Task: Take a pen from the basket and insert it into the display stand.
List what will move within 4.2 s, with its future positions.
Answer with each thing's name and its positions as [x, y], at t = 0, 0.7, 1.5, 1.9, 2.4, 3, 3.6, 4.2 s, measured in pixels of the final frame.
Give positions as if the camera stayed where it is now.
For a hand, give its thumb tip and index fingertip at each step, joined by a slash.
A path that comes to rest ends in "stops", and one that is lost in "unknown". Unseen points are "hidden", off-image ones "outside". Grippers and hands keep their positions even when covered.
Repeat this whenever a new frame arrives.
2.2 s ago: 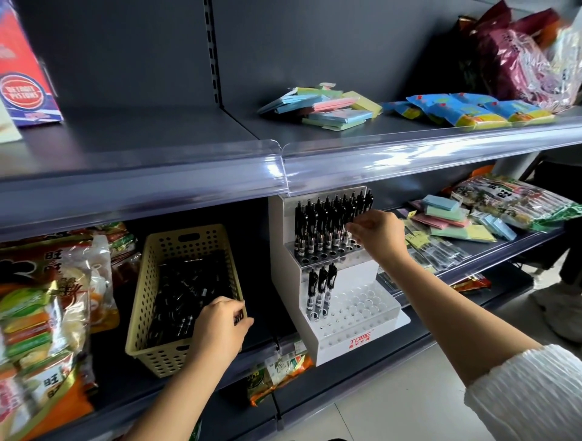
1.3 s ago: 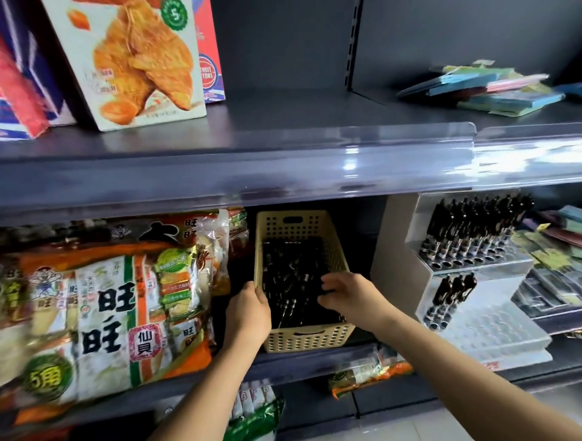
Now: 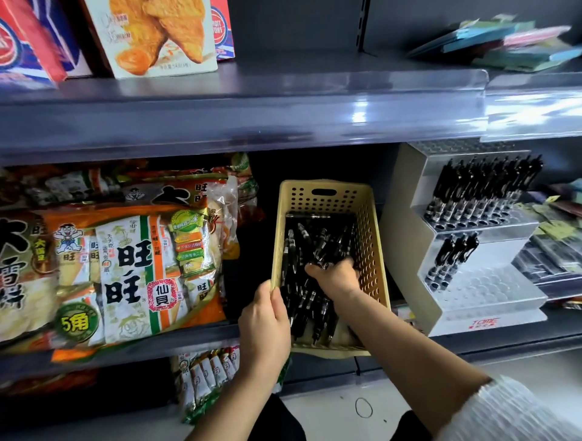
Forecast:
bunch of black pens: hidden [342, 274] [370, 256] [398, 261] [464, 264] [455, 272] [431, 273] [425, 269]
black gel pen: hidden hidden hidden hidden hidden [489, 276] [503, 278] [494, 290]
left hand: [273, 287]/[276, 285] [268, 273]/[267, 267] [353, 254]/[360, 256] [412, 280]/[405, 272] [477, 295]/[487, 277] [440, 302]/[446, 286] [442, 288]/[431, 294] [466, 302]/[430, 276]
right hand: [306, 265]/[341, 261] [332, 264]/[330, 264] [350, 247]/[350, 225] [375, 259]/[371, 246] [424, 268]/[415, 265] [473, 255]/[427, 247] [476, 245]/[460, 252] [478, 255]/[449, 251]

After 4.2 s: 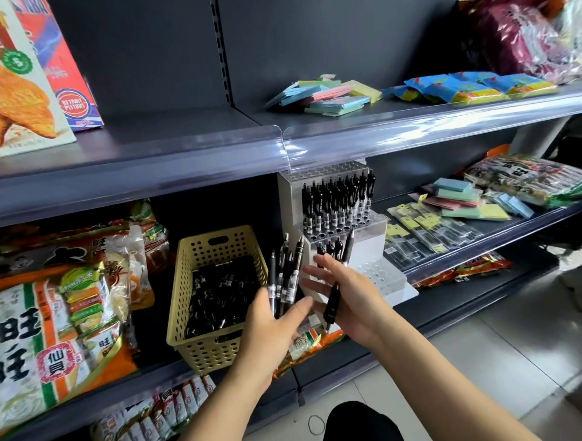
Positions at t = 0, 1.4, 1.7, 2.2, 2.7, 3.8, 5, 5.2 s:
bunch of black pens: [284, 275] [294, 263] [293, 247] [292, 248] [292, 246] [293, 252] [295, 248] [294, 247]
black gel pen: [339, 280] [368, 235] [382, 197] [364, 190] [361, 195] hidden hidden hidden
black gel pen: hidden [308, 251] [308, 241] [307, 243] [307, 242] [321, 256] [380, 189] [368, 194]
left hand: [312, 294]/[293, 280] [310, 270]/[310, 277] [308, 251]/[296, 252] [307, 253]/[289, 253] [300, 249]/[299, 260] [307, 255]/[306, 258] [304, 252]/[304, 255] [303, 251]/[304, 254]
right hand: [321, 255]/[307, 257] [367, 236]/[362, 219] [382, 194]/[380, 194] [366, 182]/[365, 179] [357, 202]/[361, 199] [323, 251]/[316, 246] [375, 196]/[380, 196] [368, 199]/[371, 198]

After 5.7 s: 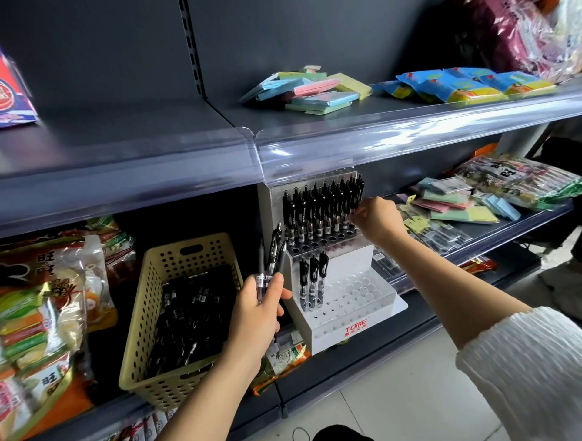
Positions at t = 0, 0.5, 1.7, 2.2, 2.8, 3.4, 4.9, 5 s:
bunch of black pens: [271, 266] [273, 266] [276, 275] [279, 276] [277, 272] [277, 268] hidden hidden
black gel pen: hidden [285, 265] [343, 255] [324, 258] [392, 196] [362, 204] hidden hidden
black gel pen: hidden hidden [283, 270] [286, 272] [285, 264] [286, 258] [311, 226] [310, 213]
left hand: [278, 273]/[282, 278] [282, 274]/[288, 276] [292, 281]/[296, 284] [307, 287]/[298, 280] [282, 276]/[292, 282] [283, 272]/[291, 276] [249, 283]/[263, 286] [246, 283]/[262, 287]
right hand: [351, 216]/[355, 223] [338, 225]/[337, 223] [339, 265]/[334, 258] [317, 276]/[314, 274] [384, 204]/[385, 204] [363, 218]/[363, 224] [316, 216]/[316, 225] [311, 211]/[312, 218]

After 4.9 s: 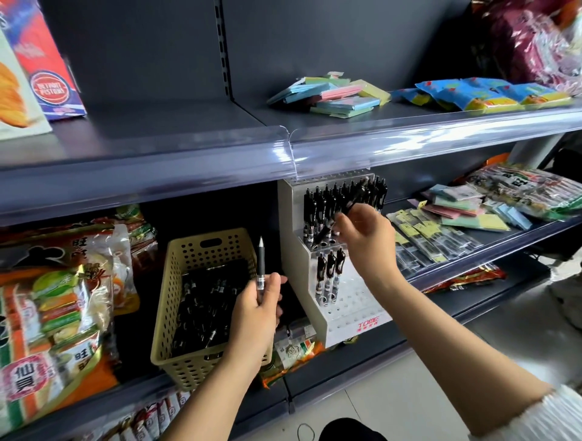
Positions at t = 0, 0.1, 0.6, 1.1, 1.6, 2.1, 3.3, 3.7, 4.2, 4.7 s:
black gel pen: [335, 221] [334, 208] [317, 216] [314, 227] [315, 227] hidden hidden hidden hidden hidden
black gel pen: [261, 275] [259, 275] [252, 272] [262, 282] [267, 272] [308, 261] [327, 216] [323, 226] [321, 228] hidden
left hand: [274, 272]/[286, 276] [271, 272]/[285, 277] [244, 268]/[267, 262] [265, 267]/[273, 259] [267, 268]/[269, 259] [287, 282]/[283, 272] [288, 313]/[274, 298] [288, 312]/[272, 298] [281, 306]/[267, 293] [161, 302]/[165, 307]
right hand: [338, 213]/[337, 221] [333, 208]/[334, 214] [319, 214]/[322, 208] [319, 231]/[322, 229] [282, 281]/[283, 283] [321, 252]/[328, 240] [328, 217]/[331, 218] [324, 235]/[328, 231] [334, 234]/[329, 224] [216, 303]/[227, 282]

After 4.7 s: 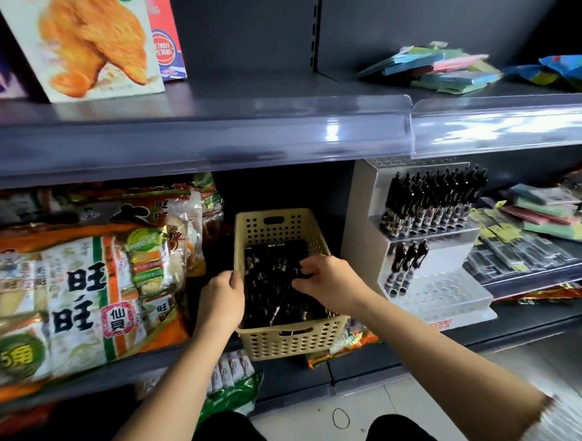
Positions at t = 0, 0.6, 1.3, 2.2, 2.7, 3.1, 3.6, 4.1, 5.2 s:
bunch of black pens: hidden hidden [292, 277] [301, 250] [281, 259] [275, 258] [279, 248] [284, 254] [305, 254]
black gel pen: hidden hidden hidden hidden hidden hidden [316, 275] [341, 285] [381, 252]
left hand: [235, 270]/[236, 276] [234, 290]/[237, 288] [234, 283]/[236, 288] [259, 266]/[264, 263] [269, 243]/[276, 260] [302, 241]/[295, 251] [300, 240]/[299, 243] [312, 250]/[302, 251] [341, 267]/[329, 266]
right hand: [291, 280]/[299, 260] [264, 273]/[297, 270] [284, 257]/[284, 263] [296, 243]/[293, 246] [271, 257]/[269, 258] [278, 264]/[278, 259] [297, 273]/[285, 258] [329, 273]/[315, 264] [361, 264]/[360, 262]

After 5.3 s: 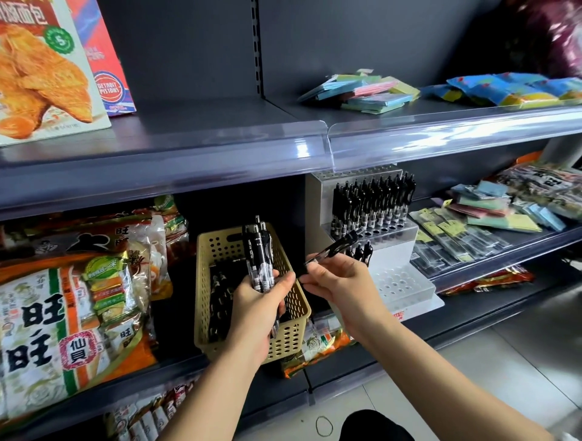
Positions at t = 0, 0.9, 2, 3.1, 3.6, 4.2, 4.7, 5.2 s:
bunch of black pens: [261, 264] [281, 260] [296, 265] [296, 267] [299, 268] [310, 268] [308, 264] [304, 261]
black gel pen: [326, 254] [366, 206] hidden hidden hidden hidden hidden hidden
black gel pen: hidden hidden [319, 260] [390, 194] [372, 215] hidden hidden hidden
black gel pen: hidden hidden hidden [310, 249] [316, 247] [341, 251] [404, 212] [391, 206]
left hand: [293, 271]/[283, 273] [297, 264]/[298, 273] [320, 269]/[316, 268] [318, 264]/[313, 271] [320, 264]/[318, 265] [338, 269]/[332, 271] [334, 263]/[330, 266] [327, 259]/[322, 260]
right hand: [308, 267]/[307, 266] [364, 213]/[368, 208] [318, 261]/[316, 268] [389, 194]/[390, 199] [371, 214]/[373, 212] [331, 254]/[342, 261] [401, 211]/[398, 212] [390, 199]/[394, 195]

